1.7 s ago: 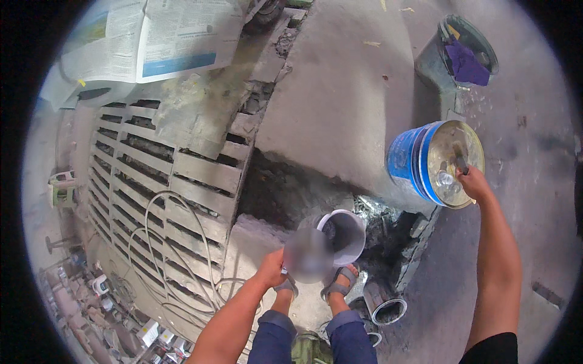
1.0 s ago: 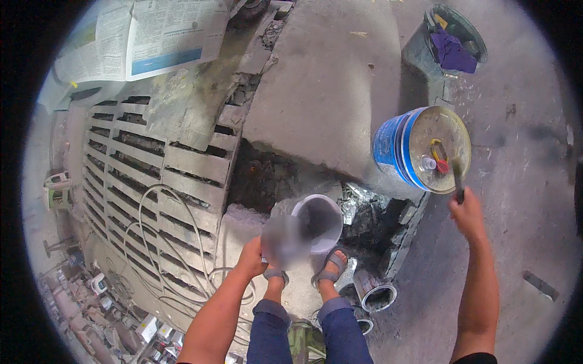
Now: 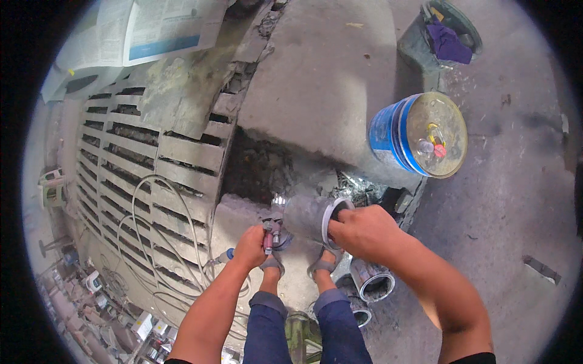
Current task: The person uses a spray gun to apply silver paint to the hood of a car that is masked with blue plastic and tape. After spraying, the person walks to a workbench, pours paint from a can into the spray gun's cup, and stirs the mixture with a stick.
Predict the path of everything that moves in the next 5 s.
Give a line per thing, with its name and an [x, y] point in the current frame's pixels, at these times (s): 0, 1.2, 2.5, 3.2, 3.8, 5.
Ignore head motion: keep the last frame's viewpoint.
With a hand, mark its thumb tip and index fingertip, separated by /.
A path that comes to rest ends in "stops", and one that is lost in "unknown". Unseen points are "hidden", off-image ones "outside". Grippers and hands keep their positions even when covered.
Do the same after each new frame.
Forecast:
spray gun with gray paint cup: [299, 224] [305, 227] [303, 232] [311, 236] [313, 237] [309, 236]
small paintbrush: [337, 214] [354, 251] [356, 259] [376, 238] [377, 229] [346, 239]
round gray cup lid: [281, 239] [282, 237] [283, 248] [286, 257] [287, 261] [285, 253]
left hand: [267, 237]/[270, 231] [270, 238]/[272, 231] [269, 244]/[273, 238] [277, 251]/[279, 247] [278, 255]/[278, 249] [277, 250]/[277, 244]
right hand: [344, 239]/[339, 229] [374, 262]/[375, 257] [388, 267]/[385, 260] [399, 248]/[398, 242] [405, 240]/[405, 234] [356, 254]/[355, 245]

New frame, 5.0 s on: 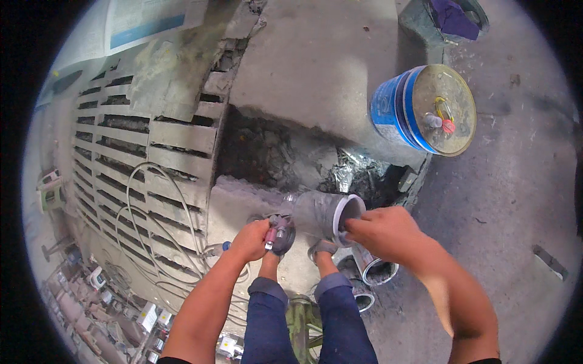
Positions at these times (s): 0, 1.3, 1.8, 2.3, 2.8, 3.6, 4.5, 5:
small paintbrush: [348, 222] [360, 250] [370, 245] [364, 222] [370, 245] [381, 226] [355, 216] [369, 222]
round gray cup lid: [283, 238] [284, 234] [287, 234] [288, 235] [283, 238] [283, 246] [278, 252] [276, 241]
left hand: [274, 234]/[274, 227] [271, 235]/[271, 229] [277, 236]/[279, 229] [279, 237]/[279, 230] [274, 239]/[276, 230] [273, 241]/[276, 234] [267, 242]/[266, 240] [265, 235]/[269, 229]
right hand: [360, 239]/[359, 229] [382, 262]/[384, 255] [390, 258]/[383, 249] [378, 240]/[372, 227] [405, 255]/[399, 252] [410, 236]/[412, 232] [376, 238]/[378, 229] [400, 240]/[399, 232]

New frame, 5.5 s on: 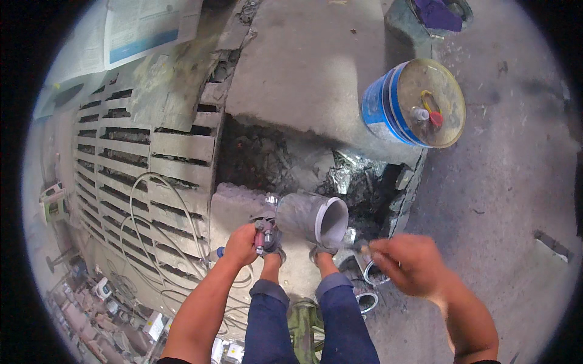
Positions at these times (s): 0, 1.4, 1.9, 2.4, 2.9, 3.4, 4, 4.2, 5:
spray gun with gray paint cup: [293, 219] [267, 224] [275, 216] [301, 194] [333, 187] [335, 189] [318, 237] [319, 242] [364, 259]
small paintbrush: [353, 246] [390, 187] [329, 238] [344, 267] [342, 279] [338, 278] [340, 282] [337, 284] [340, 294]
round gray cup lid: [271, 240] hidden [293, 257] [315, 270] [317, 281] [312, 282] [314, 287] [310, 289] [317, 297]
left hand: [261, 235]/[263, 229] [246, 241]/[251, 235] [274, 248]/[273, 246] [292, 240]/[290, 237] [318, 220]/[312, 217] [318, 223]/[312, 222] [298, 244]/[310, 237] [295, 251]/[307, 238] [325, 270]/[348, 259]
right hand: [380, 253]/[379, 245] [408, 206]/[401, 208] [324, 260]/[322, 253] [322, 281]/[329, 275] [322, 291]/[328, 286] [317, 291]/[323, 286] [318, 295]/[325, 290] [314, 298]/[321, 293] [319, 305]/[325, 300]

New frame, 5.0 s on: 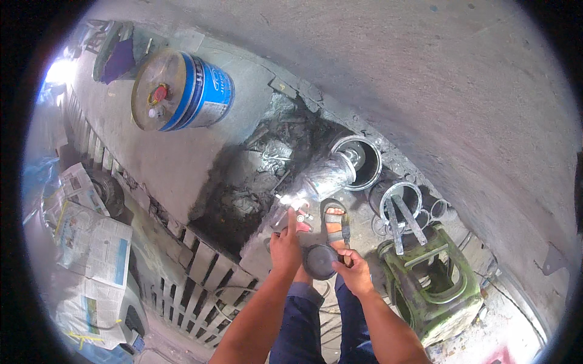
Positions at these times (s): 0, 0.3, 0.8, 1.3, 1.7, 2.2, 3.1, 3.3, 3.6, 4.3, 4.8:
spray gun with gray paint cup: [314, 187] [315, 187] [283, 194] [247, 185] [229, 205] [211, 243] [212, 243] [217, 243] [216, 241] [207, 225] [210, 233]
small paintbrush: [346, 233] [346, 233] [341, 232] [332, 228] [315, 220] [256, 211] [313, 126] [306, 109] [287, 77] [151, 66] [149, 73]
round gray cup lid: [321, 261] [320, 261] [318, 263] [311, 258] [296, 249] [253, 247] [232, 280] [233, 284] [237, 280] [228, 255] [223, 250]
left hand: [294, 236]/[290, 211] [294, 241]/[288, 211] [273, 234]/[261, 216] [255, 219]/[254, 220] [237, 237]/[232, 236] [237, 267]/[237, 262] [221, 272]/[222, 275] [220, 271]/[222, 274] [224, 271]/[226, 274] [217, 257]/[221, 257] [219, 256]/[214, 253]
right hand: [332, 266]/[338, 253] [332, 265]/[337, 252] [329, 265]/[334, 253] [324, 261]/[326, 250] [307, 252]/[311, 238] [265, 246]/[266, 231] [324, 136]/[329, 136] [321, 125]/[325, 130] [298, 101]/[312, 101] [158, 84]/[167, 75] [163, 78]/[169, 77]

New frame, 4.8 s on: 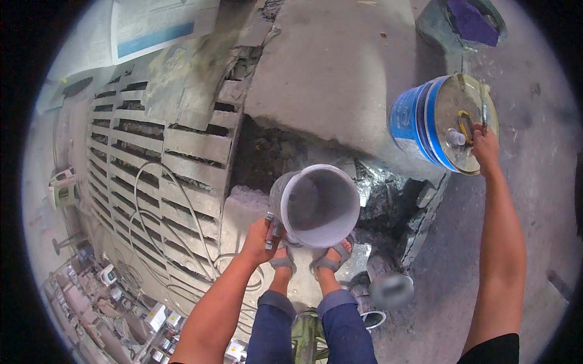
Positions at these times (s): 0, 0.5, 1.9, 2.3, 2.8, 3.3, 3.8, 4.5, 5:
spray gun with gray paint cup: [305, 211] [305, 196] [290, 201] [289, 203] [305, 199] [322, 200] [309, 215] [302, 217] [309, 241]
small paintbrush: [484, 108] [470, 108] [312, 176] [303, 183] [373, 156] [468, 122] [471, 118] [370, 265] [352, 288]
round gray cup lid: [281, 225] [292, 224] [271, 239] [274, 235] [279, 229] [298, 233] [287, 242] [274, 240] [278, 251]
blue metal solvent drum: [443, 124] [443, 123] [369, 162] [370, 165] [386, 160] [443, 133] [442, 129] [445, 135] [445, 135]
left hand: [282, 235]/[281, 226] [280, 226]/[279, 215] [265, 226]/[263, 224] [260, 228]/[260, 224] [274, 223]/[270, 218] [286, 233]/[285, 221] [275, 241]/[273, 230] [261, 238]/[259, 228] [262, 244]/[269, 240]
right hand: [477, 130]/[473, 129] [472, 134]/[470, 134] [318, 194]/[321, 185] [314, 204]/[318, 192] [373, 188]/[370, 185] [472, 147]/[470, 144] [468, 136]/[469, 137] [405, 300]/[408, 283] [365, 309]/[359, 291]

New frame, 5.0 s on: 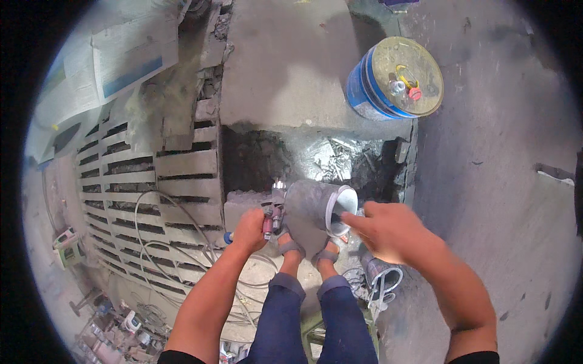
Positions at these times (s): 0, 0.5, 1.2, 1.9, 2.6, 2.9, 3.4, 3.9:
spray gun with gray paint cup: [303, 207] [317, 210] [330, 218] [329, 227] [344, 223] [348, 226] [348, 227] [339, 233]
small paintbrush: [344, 217] [384, 221] [387, 252] [380, 235] [414, 240] [417, 238] [404, 244] [384, 249]
round gray cup lid: [279, 224] hidden hidden [304, 237] [308, 242] [308, 249] [309, 254] [305, 245]
left hand: [264, 221]/[268, 216] [278, 223]/[281, 217] [288, 228]/[291, 220] [293, 237]/[295, 229] [302, 236]/[297, 230] [305, 242]/[301, 234] [307, 245]/[305, 239] [296, 240]/[295, 234]
right hand: [363, 235]/[351, 218] [410, 242]/[406, 228] [401, 260]/[399, 250] [387, 235]/[382, 233] [438, 243]/[436, 238] [441, 243]/[436, 239] [424, 253]/[420, 245] [406, 261]/[396, 252]

